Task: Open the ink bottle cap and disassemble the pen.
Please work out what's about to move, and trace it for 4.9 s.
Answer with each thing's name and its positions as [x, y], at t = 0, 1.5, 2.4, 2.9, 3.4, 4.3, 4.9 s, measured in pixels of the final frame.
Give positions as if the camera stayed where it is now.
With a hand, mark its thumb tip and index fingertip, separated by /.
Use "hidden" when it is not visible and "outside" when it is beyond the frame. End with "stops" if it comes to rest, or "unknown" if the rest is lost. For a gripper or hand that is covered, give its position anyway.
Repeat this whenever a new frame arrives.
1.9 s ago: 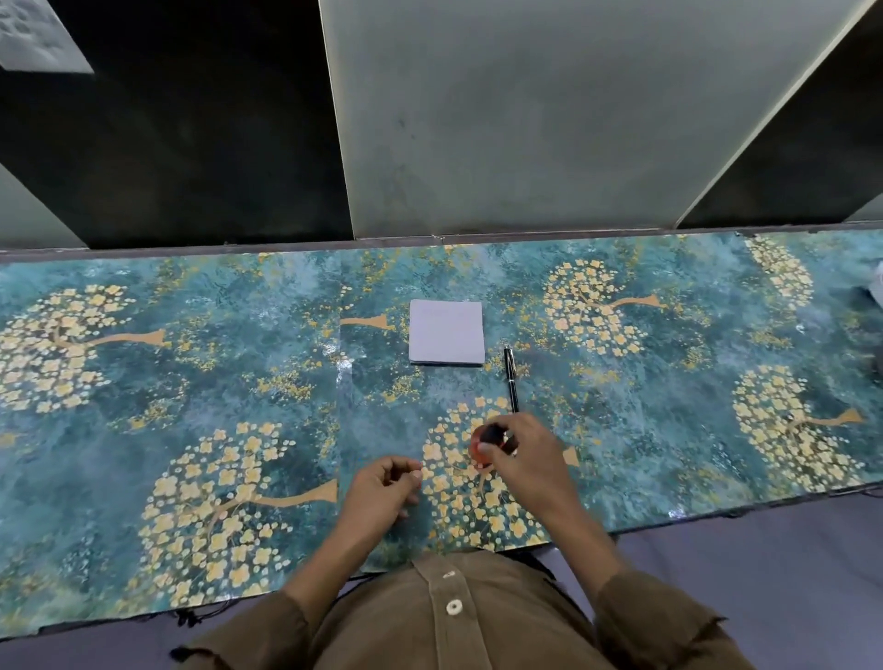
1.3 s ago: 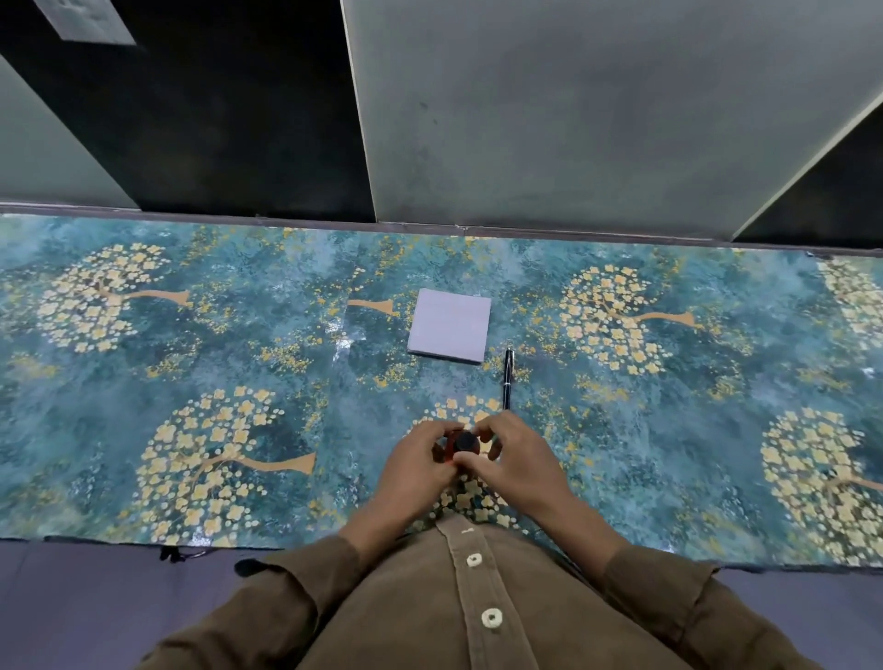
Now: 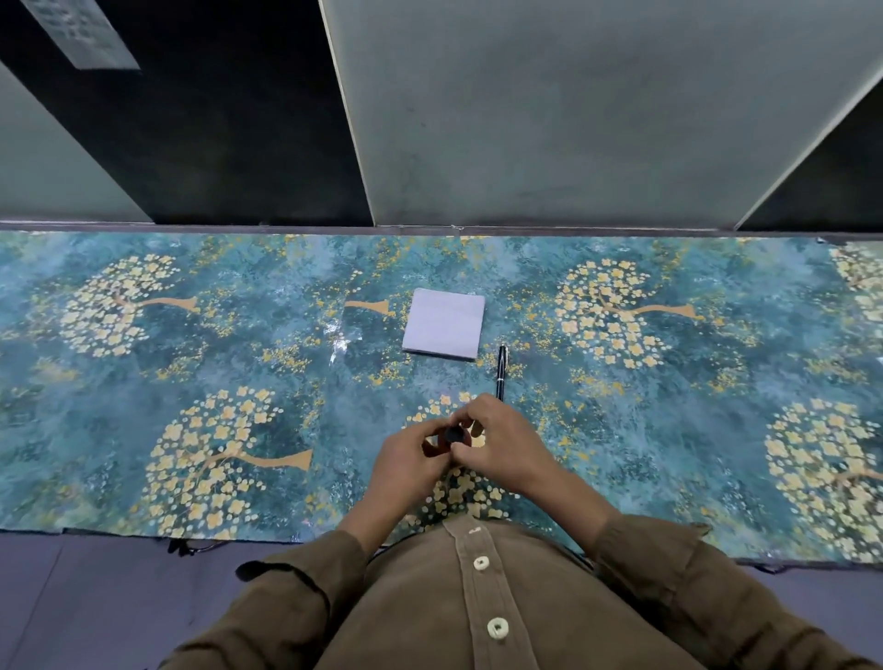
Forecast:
red ink bottle: [446, 441] [443, 439] [445, 440] [443, 440] [451, 436] [468, 435] [468, 435]
black round bottle cap: [457, 437] [457, 435] [457, 435] [456, 434] [481, 422] [501, 454] [501, 454]
black pen cap with silver clip: [502, 362] [502, 362] [502, 362] [502, 362] [502, 362] [502, 362] [482, 359]
left hand: [455, 454]/[460, 425] [454, 452]/[453, 426] [455, 451]/[453, 424] [457, 455]/[453, 428] [467, 450]/[462, 422] [435, 417]/[436, 389] [424, 393]/[422, 380]
right hand: [454, 445]/[449, 426] [447, 445]/[453, 424] [444, 442]/[456, 426] [434, 438]/[460, 427] [466, 427]/[464, 405] [504, 399]/[514, 393] [489, 390]/[499, 389]

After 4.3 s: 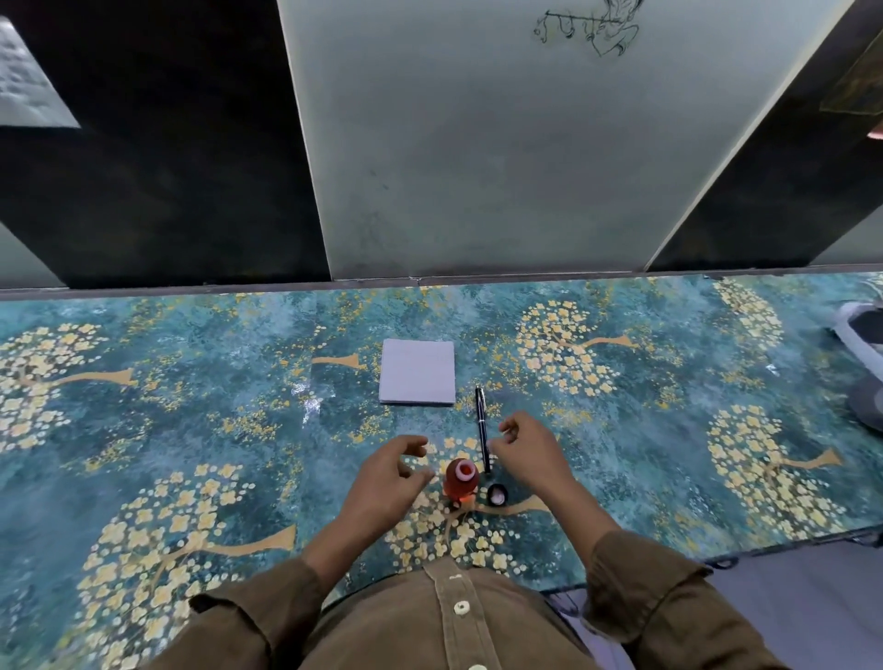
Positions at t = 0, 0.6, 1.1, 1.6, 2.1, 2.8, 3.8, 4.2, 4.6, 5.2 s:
black pen cap with silver clip: [480, 405] [463, 402] [447, 408] [458, 426] [496, 436] [423, 464] [374, 492] [358, 502] stops
black pen barrel: [484, 446] [479, 421] [489, 464] [463, 452] hidden hidden [250, 599] hidden hidden hidden
black pen nib section: hidden hidden hidden hidden hidden [384, 488] [295, 504] [332, 453] [363, 395] [390, 373]
left hand: [432, 467]/[427, 438] [419, 444]/[414, 431] [439, 423]/[446, 430] [449, 446]/[462, 450] [490, 455]/[500, 479] [387, 506]/[398, 508] [293, 533]/[292, 530] [327, 489]/[325, 491] [357, 436]/[354, 438] [388, 416]/[381, 412]
right hand: [493, 439]/[501, 432] [475, 432]/[484, 430] [466, 447]/[469, 443] [465, 430]/[464, 434] [496, 441]/[496, 459] [423, 455]/[427, 467] [318, 501]/[323, 508] [316, 467]/[319, 481] [344, 414]/[349, 413] [370, 392]/[378, 395]

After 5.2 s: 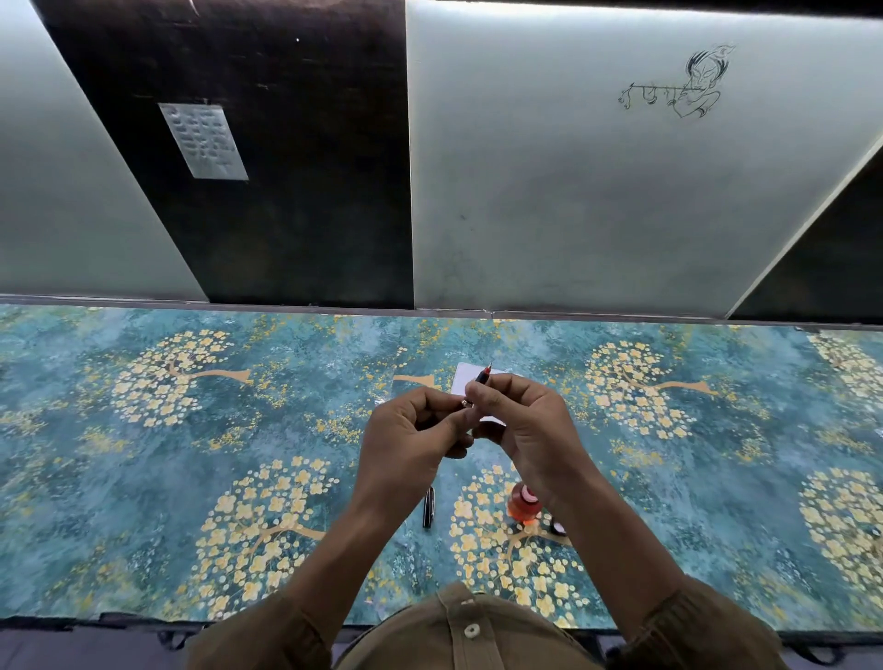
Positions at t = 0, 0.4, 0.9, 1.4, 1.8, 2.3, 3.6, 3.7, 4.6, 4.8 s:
black pen barrel: hidden hidden hidden hidden hidden hidden [413, 458] [410, 450] [438, 423] [437, 417]
black pen nib section: [481, 378] [481, 384] [475, 386] [464, 379] [453, 368] [448, 354] hidden hidden [458, 493] [458, 493]
left hand: [477, 415]/[470, 412] [474, 421]/[465, 419] [472, 424]/[463, 422] [461, 416]/[452, 415] [452, 399]/[443, 398] [442, 383]/[441, 384] [388, 468]/[387, 469] [393, 471]/[388, 469] [426, 449]/[437, 446] [424, 459]/[432, 447]
right hand: [464, 392]/[470, 396] [462, 398]/[466, 405] [457, 403]/[461, 405] [451, 396]/[454, 397] [450, 380]/[444, 385] [441, 370]/[436, 370] [437, 492]/[442, 480] [417, 472]/[417, 470] [428, 435]/[428, 427] [429, 429]/[429, 424]

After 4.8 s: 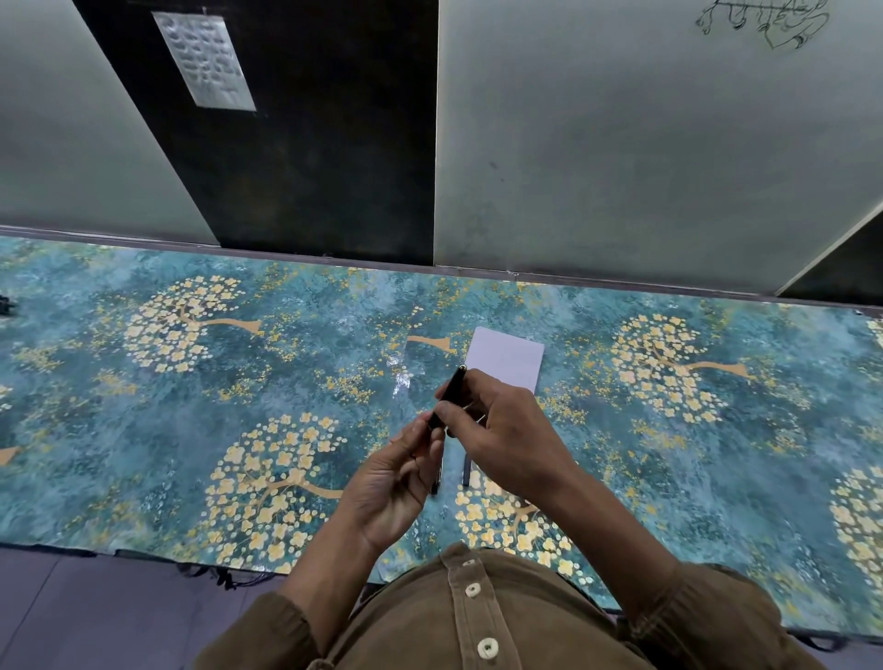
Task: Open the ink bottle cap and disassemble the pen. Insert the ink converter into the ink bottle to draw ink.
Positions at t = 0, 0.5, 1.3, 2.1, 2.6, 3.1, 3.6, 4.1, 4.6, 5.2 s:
black pen barrel: [450, 392] [468, 423] hidden hidden hidden hidden hidden hidden hidden hidden
thin red ink converter: hidden [401, 450] [410, 452] [533, 425] [553, 453] [549, 455] [550, 452] hidden hidden hidden
left hand: [432, 438]/[443, 422] [404, 449]/[410, 445] [412, 453]/[418, 450] [540, 431]/[541, 429] [559, 459]/[560, 459] [556, 462]/[558, 462] [550, 463]/[559, 464] [540, 463]/[553, 467] stops
right hand: [440, 404]/[440, 399] [459, 426]/[465, 425] [447, 462]/[455, 454] [538, 420]/[529, 415] [559, 447]/[549, 440] [557, 457]/[548, 451] [555, 454]/[548, 441] [549, 450]/[551, 453] [548, 450]/[555, 457] [545, 448]/[560, 460]

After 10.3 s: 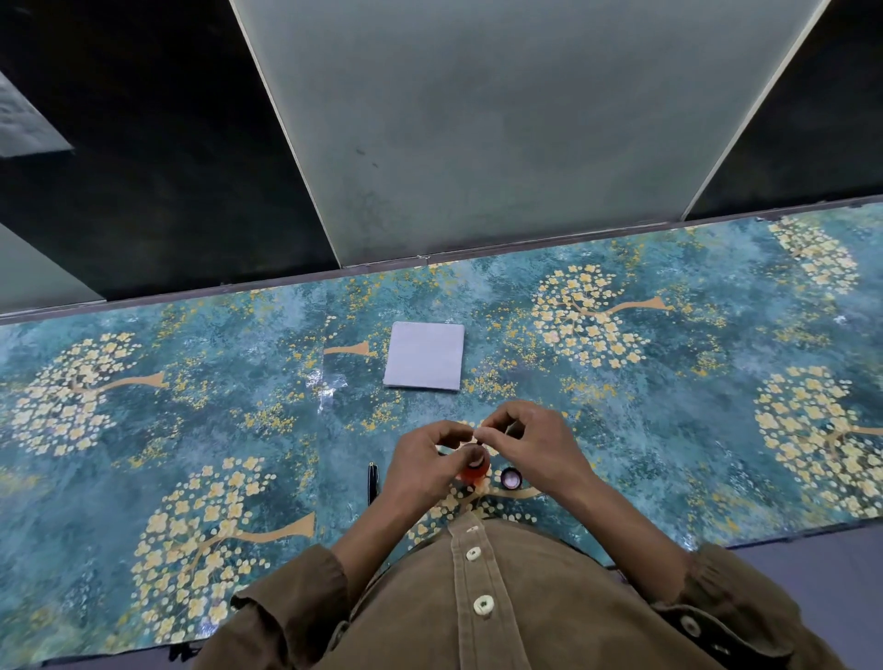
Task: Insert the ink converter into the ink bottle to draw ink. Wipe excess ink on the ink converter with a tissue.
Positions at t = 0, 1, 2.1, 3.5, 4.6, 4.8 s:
thin red ink converter: [475, 439] [491, 450] [325, 429] [334, 433] [332, 422] [343, 415]
white tissue sheet: [425, 355] [425, 355] [425, 355] [416, 344] [397, 343] [362, 383]
left hand: [479, 449]/[478, 439] [423, 458]/[430, 457] [326, 435]/[330, 437] [335, 437]/[339, 438] [329, 428]/[338, 429] [341, 429]/[349, 427]
right hand: [477, 431]/[487, 437] [518, 445]/[515, 447] [390, 396]/[392, 384] [405, 381]/[406, 363] [404, 335]/[403, 340] [375, 365]/[368, 370]

